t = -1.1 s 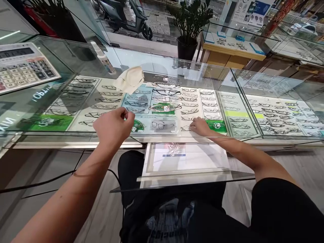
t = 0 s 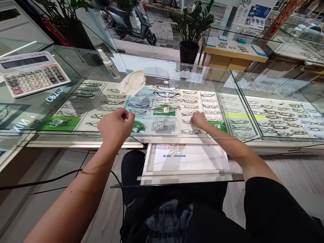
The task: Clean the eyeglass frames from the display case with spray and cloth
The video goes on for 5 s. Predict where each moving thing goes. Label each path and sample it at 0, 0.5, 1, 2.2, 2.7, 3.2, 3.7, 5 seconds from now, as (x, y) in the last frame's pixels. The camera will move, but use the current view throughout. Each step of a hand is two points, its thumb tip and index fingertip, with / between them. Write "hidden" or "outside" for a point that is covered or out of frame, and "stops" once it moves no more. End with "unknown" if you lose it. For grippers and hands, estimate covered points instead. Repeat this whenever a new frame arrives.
right hand: (192, 121)/(191, 123) (193, 114)/(191, 114) (192, 115)/(191, 117) (193, 106)/(191, 109) (192, 106)/(191, 107) (191, 100)/(190, 102) (192, 102)/(190, 102) (191, 97)/(189, 99)

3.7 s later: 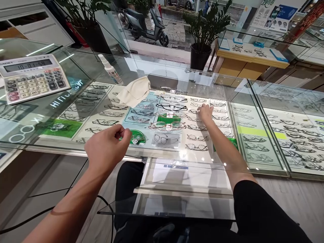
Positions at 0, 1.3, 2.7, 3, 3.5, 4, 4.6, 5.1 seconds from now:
left hand: (126, 131)/(121, 140) (126, 131)/(120, 141) (126, 131)/(121, 140) (126, 132)/(120, 141) (132, 191)/(142, 177) (98, 214)/(100, 213) (101, 206)/(115, 198) (107, 205)/(123, 194)
right hand: (201, 112)/(198, 112) (199, 106)/(197, 107) (185, 111)/(184, 107) (166, 153)/(166, 149) (151, 190)/(150, 192) (121, 188)/(121, 198) (124, 185)/(128, 195) unknown

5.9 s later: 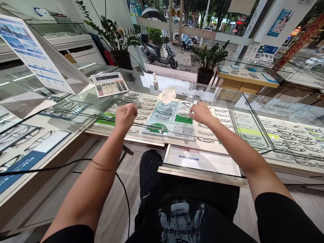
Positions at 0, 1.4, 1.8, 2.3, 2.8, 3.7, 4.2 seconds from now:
pinkish thin-rimmed eyeglasses with tag: (189, 113) (182, 130) (182, 130) (184, 117) stops
left hand: (132, 108)/(133, 115) (140, 111)/(140, 111) (140, 111)/(140, 112) unknown
right hand: (190, 114)/(191, 114) (186, 129)/(184, 130) (183, 130)/(184, 129) (183, 120)/(185, 119) (177, 122)/(181, 122) (183, 149)/(183, 142) (186, 144)/(188, 142)

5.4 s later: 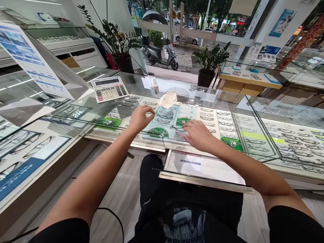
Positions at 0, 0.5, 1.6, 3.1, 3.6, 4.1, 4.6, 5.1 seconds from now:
black-rimmed eyeglasses: (180, 128) (181, 144) (185, 115) stops
clear-rimmed eyeglasses with dark temple tips: (190, 102) (190, 102) (190, 102) (192, 100) (190, 98) (187, 165) (190, 128) (186, 107)
left hand: (154, 114)/(155, 115) (149, 113)/(150, 115) (147, 109)/(143, 118) (149, 109)/(145, 118) (149, 109)/(145, 118) (147, 111)/(146, 118) (145, 113)/(145, 120) (144, 113)/(143, 119)
right hand: (182, 135)/(183, 134) (181, 153)/(182, 146) (183, 116)/(185, 116) (194, 104)/(194, 102) (194, 101)/(192, 102) (199, 165)/(189, 165) (196, 129)/(191, 125) (193, 111)/(189, 107)

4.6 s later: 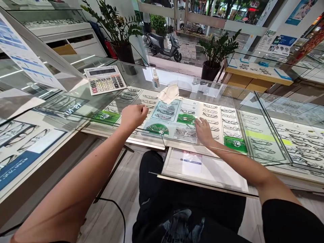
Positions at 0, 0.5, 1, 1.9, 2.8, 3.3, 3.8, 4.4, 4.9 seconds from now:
clear-rimmed eyeglasses with dark temple tips: (191, 126) (188, 103) (187, 104) (186, 105) (189, 104) stops
white drawer with wooden front: (204, 169) (204, 169) (204, 169) (204, 169) (204, 169) (204, 169) (203, 164) (209, 161) (209, 161)
hinged glass display case door: (213, 171) (213, 171) (213, 171) (213, 171) (213, 171) (213, 171) (210, 167) (216, 154) (215, 154)
left hand: (143, 109)/(143, 117) (143, 109)/(141, 115) (142, 109)/(139, 115) (141, 109)/(139, 114) (142, 108)/(140, 114) (143, 107)/(142, 115) (146, 109)/(144, 114) (194, 145)/(193, 146) (188, 149)/(189, 149)
right hand: (198, 128)/(193, 123) (196, 107)/(192, 103) (193, 103)/(190, 103) (190, 105)/(189, 105) (180, 109)/(180, 107) (164, 139)/(166, 138) (195, 166)/(198, 166) (199, 143)/(199, 145) (191, 148)/(190, 151)

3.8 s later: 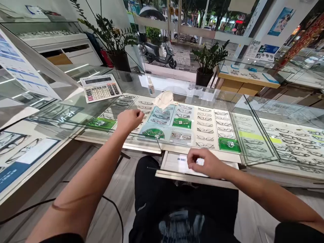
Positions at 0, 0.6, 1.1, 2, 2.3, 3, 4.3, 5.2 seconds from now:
white drawer with wooden front: (198, 165) (204, 162) (204, 162) (204, 162) (204, 162) (203, 159) (202, 164) (202, 164)
hinged glass display case door: (205, 167) (209, 153) (208, 153) (203, 150) stops
left hand: (141, 114)/(139, 119) (186, 145)/(186, 147) (181, 150)/(183, 150) (150, 177)/(148, 180) (154, 176)/(152, 178) (140, 171)/(138, 176) (105, 152)/(108, 155) (110, 143)/(107, 148)
right hand: (189, 165)/(191, 165) (191, 144)/(192, 145) (185, 149)/(184, 152) (150, 178)/(151, 178) (154, 178)/(156, 176) (166, 172)/(168, 171) (178, 177)/(180, 181) (156, 196)/(158, 197)

